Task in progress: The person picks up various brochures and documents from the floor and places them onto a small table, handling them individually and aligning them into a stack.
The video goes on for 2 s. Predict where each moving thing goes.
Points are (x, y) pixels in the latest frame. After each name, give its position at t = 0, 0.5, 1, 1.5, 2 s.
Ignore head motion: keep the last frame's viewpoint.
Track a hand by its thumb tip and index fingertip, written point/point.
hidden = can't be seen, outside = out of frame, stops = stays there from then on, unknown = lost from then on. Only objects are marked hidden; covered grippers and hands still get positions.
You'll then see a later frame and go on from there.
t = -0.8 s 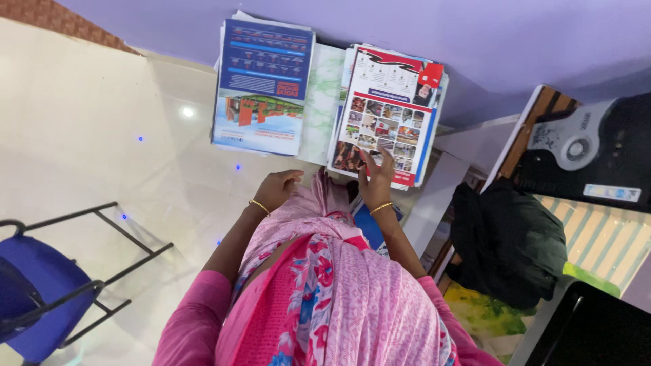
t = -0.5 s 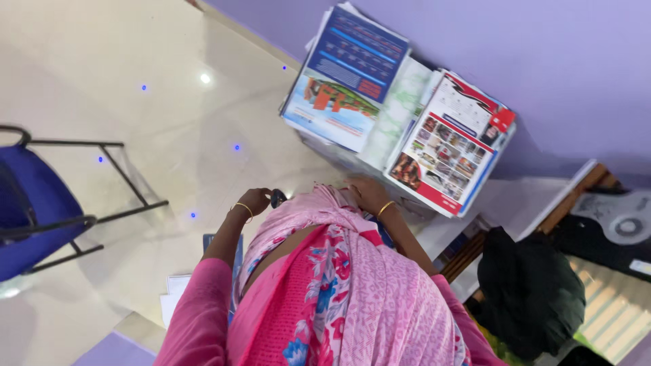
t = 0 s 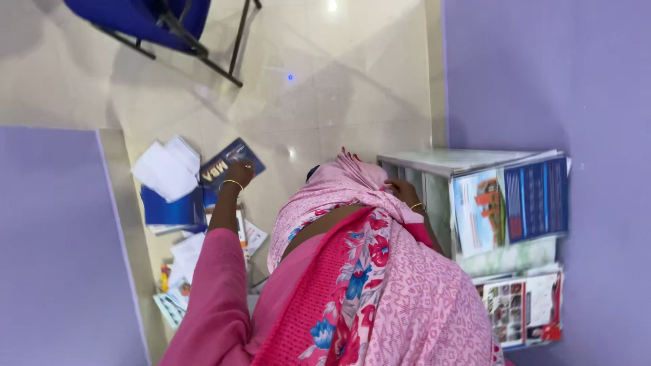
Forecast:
left hand: (258, 170)/(260, 162) (308, 228)/(304, 225) (323, 228)/(321, 225) (251, 213)/(249, 210) (234, 168)/(233, 169)
right hand: (384, 182)/(381, 176) (378, 99)/(372, 101) (297, 86)/(295, 90) (230, 133)/(227, 138) (205, 157)/(201, 162)

